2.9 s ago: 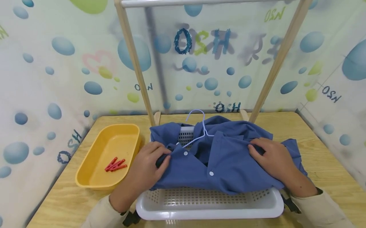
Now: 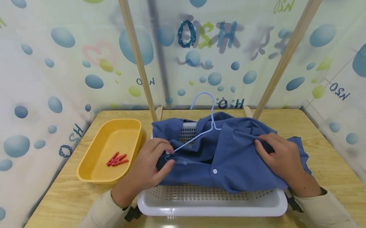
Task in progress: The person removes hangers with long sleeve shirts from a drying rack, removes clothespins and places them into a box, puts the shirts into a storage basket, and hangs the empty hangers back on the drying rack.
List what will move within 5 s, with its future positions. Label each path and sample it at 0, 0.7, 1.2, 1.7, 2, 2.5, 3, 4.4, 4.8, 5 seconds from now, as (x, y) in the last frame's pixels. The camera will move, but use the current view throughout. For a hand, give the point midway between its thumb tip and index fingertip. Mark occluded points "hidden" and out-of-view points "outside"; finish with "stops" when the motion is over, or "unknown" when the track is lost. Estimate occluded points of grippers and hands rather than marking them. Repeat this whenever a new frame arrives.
blue long sleeve shirt: (228, 159) (228, 157) (229, 155) (229, 155) (230, 155) (230, 157) (230, 156) (229, 151) stops
light blue wire hanger: (213, 128) (215, 127) (218, 126) (221, 124) (227, 127) (229, 131) (231, 129) (237, 123) stops
left hand: (170, 156) (167, 153) (168, 152) (165, 149) (166, 150) (168, 152) (167, 151) (159, 147) stops
right hand: (254, 141) (257, 140) (264, 138) (265, 138) (263, 141) (258, 144) (262, 142) (266, 138) stops

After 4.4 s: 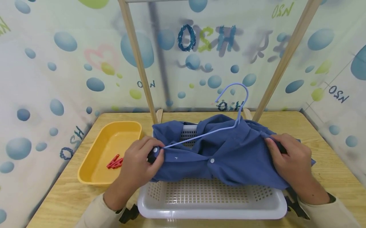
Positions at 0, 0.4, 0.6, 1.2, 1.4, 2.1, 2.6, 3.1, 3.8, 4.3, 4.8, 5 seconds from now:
light blue wire hanger: (237, 125) (238, 123) (238, 123) (239, 122) (239, 122) (240, 121) (240, 120) (241, 120) (241, 120) (242, 119) (241, 120) (239, 120)

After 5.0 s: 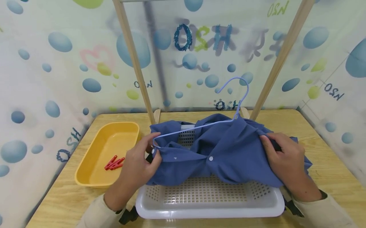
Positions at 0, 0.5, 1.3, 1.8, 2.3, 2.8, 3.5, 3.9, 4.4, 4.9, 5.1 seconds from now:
blue long sleeve shirt: (228, 153) (227, 157) (226, 159) (225, 159) (227, 160) (227, 161) stops
light blue wire hanger: (236, 118) (228, 125) (225, 125) (222, 124) (220, 123) (218, 122) (213, 120) (205, 117) (200, 117) (194, 116) (191, 115)
left hand: (155, 143) (159, 148) (158, 150) (158, 150) (156, 147) (152, 144) (146, 139) (138, 136) (133, 136) (127, 136) (123, 136)
right hand: (261, 136) (256, 141) (251, 141) (250, 142) (250, 142) (248, 143) (248, 145) (247, 146) (244, 147) stops

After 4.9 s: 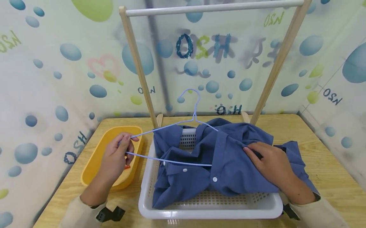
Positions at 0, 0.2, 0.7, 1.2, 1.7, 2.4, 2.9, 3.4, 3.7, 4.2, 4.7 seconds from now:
light blue wire hanger: (194, 119) (191, 118) (188, 117) (186, 117) (179, 116) (168, 114) (163, 113) (154, 108) (150, 106) (159, 103) (173, 105)
left hand: (131, 138) (127, 138) (123, 139) (121, 138) (114, 138) (101, 139) (93, 138) (84, 137) (82, 137) (92, 133) (105, 132)
right hand: (242, 151) (242, 151) (241, 152) (241, 152) (241, 152) (241, 152) (242, 152) (242, 152) (242, 153) (242, 152) (252, 141)

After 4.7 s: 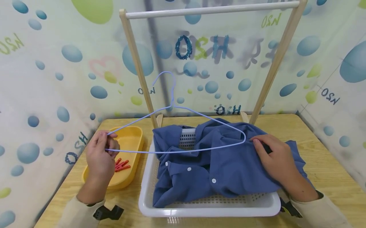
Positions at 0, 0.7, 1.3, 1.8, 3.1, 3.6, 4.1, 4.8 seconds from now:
light blue wire hanger: (172, 106) (198, 108) (214, 107) (231, 94) (235, 92) (237, 91) (240, 88) (243, 86)
left hand: (106, 132) (130, 129) (146, 123) (164, 123) (178, 129) (178, 126) (169, 110) (175, 125)
right hand: (250, 140) (253, 138) (260, 139) (271, 131) (273, 130) (273, 130) (276, 129) (277, 128)

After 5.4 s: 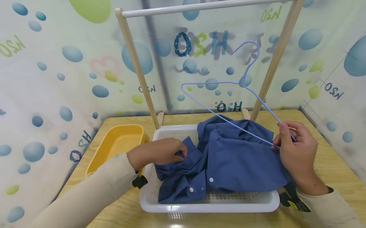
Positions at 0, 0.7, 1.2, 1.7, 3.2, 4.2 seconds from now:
blue long sleeve shirt: (222, 162) (222, 161) (224, 161) (224, 161) (209, 155) (219, 162)
light blue wire hanger: (242, 83) (249, 72) (254, 75) (255, 79) (259, 75) (257, 77)
left hand: (181, 160) (203, 128) (221, 126) (219, 127) (172, 123) (193, 158)
right hand: (276, 125) (285, 115) (290, 116) (291, 117) stops

